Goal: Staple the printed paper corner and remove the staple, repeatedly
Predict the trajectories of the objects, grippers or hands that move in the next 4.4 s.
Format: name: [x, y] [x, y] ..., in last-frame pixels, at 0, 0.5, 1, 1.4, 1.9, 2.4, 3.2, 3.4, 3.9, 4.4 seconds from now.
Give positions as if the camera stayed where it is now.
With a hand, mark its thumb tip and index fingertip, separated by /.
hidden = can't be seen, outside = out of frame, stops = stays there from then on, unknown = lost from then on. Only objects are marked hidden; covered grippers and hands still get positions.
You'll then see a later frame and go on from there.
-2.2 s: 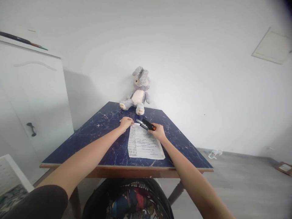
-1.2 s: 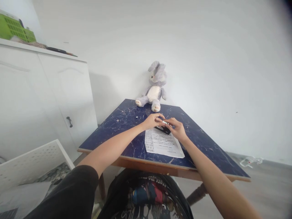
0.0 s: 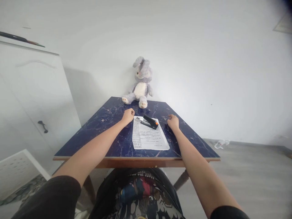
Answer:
left hand: [133, 114]/[135, 114] [138, 114]/[137, 114] [136, 110]/[137, 111] [138, 114]/[138, 112] [139, 116]/[137, 115] [138, 113]/[138, 116] [143, 121]/[143, 120] [143, 123]/[143, 121] [141, 123]/[142, 121] [144, 125]/[145, 120]
right hand: [170, 121]/[168, 117] [168, 123]/[164, 119] [168, 122]/[164, 119] [168, 122]/[164, 120] [167, 121]/[163, 119] [151, 122]/[150, 119] [150, 124]/[149, 121] stops

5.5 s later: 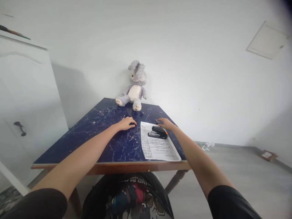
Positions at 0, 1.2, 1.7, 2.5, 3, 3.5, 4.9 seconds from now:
black and orange stapler: [158, 133] [151, 130] [164, 132] [159, 129] [163, 130] [144, 127] [140, 123]
printed paper sheet: [158, 142] [151, 142] [142, 133] [142, 135] [141, 134] [141, 136] [142, 139]
left hand: [135, 126]/[136, 125] [137, 127]/[138, 123] [131, 117]/[134, 114] [135, 121]/[136, 115] [133, 125]/[135, 124] [134, 125]/[135, 125] [136, 118]/[134, 119]
right hand: [158, 125]/[157, 123] [144, 130]/[147, 128] [157, 131]/[162, 131] [149, 125]/[151, 128] [160, 133]/[160, 132] [145, 129]/[148, 128] [147, 127]/[141, 123]

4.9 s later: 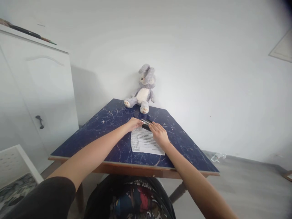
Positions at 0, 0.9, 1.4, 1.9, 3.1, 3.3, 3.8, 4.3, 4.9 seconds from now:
black and orange stapler: [147, 125] [158, 137] [158, 137] hidden [156, 132] stops
left hand: [144, 120]/[142, 121] [128, 112]/[130, 115] [126, 109]/[128, 111] [122, 103]/[123, 106] [146, 122]/[146, 121] [147, 122]/[147, 121] [149, 124]/[148, 123] [150, 128]/[150, 128] [149, 129]/[150, 129]
right hand: [154, 130]/[148, 125] [162, 127]/[162, 126] [148, 118]/[148, 118] [129, 118]/[130, 117] [155, 133]/[153, 130] stops

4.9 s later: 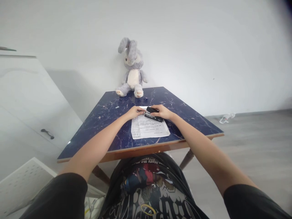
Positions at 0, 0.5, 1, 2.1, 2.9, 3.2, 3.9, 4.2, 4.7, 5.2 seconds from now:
black and orange stapler: [154, 114] [154, 115] [169, 103] [166, 106] [165, 105] [165, 106] [165, 107] stops
left hand: [145, 113]/[146, 112] [148, 118]/[149, 111] [146, 112]/[144, 108] unknown
right hand: [151, 114]/[149, 112] [151, 116]/[147, 111] [166, 101]/[167, 101] [164, 105]/[164, 105] [164, 107]/[165, 105] [164, 108]/[164, 105] [160, 108]/[159, 104] [160, 108]/[157, 105] [161, 108]/[157, 106] [157, 106]/[160, 110]

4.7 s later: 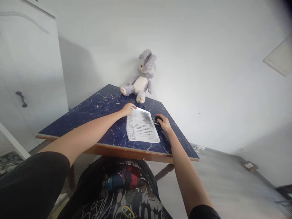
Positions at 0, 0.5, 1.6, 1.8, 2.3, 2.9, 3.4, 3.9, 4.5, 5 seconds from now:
black and orange stapler: [159, 120] [158, 122] [158, 123] [160, 121] [163, 118] [152, 121] [153, 121] [149, 114] [152, 117] [155, 120]
left hand: [131, 110]/[137, 109] [132, 110]/[137, 109] [131, 109]/[136, 108] [132, 111]/[136, 109] [140, 117]/[142, 116] [142, 111]/[142, 114] [142, 109]/[142, 114] [140, 109]/[141, 111] [143, 103]/[142, 102] [156, 121]/[156, 117]
right hand: [158, 119]/[155, 117] [156, 117]/[156, 121] [152, 120]/[151, 121] [157, 120]/[157, 117] [160, 116]/[162, 118] [157, 124]/[152, 115] [153, 126]/[150, 118] [151, 122]/[145, 120] [149, 122]/[149, 116] [151, 122]/[149, 117]

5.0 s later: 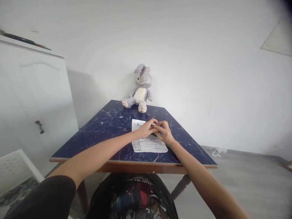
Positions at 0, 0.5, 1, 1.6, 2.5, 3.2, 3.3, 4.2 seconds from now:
small strip of staples: hidden [153, 125] [165, 129] stops
small strip of staples: [121, 116] [121, 116] hidden hidden [142, 124] hidden hidden hidden
left hand: [158, 130]/[158, 126] [157, 127]/[157, 123] [125, 121]/[126, 120] unknown
right hand: [155, 131]/[151, 127] [157, 128]/[154, 127] [168, 129]/[167, 128] [168, 129]/[165, 126] [169, 131]/[165, 127] stops

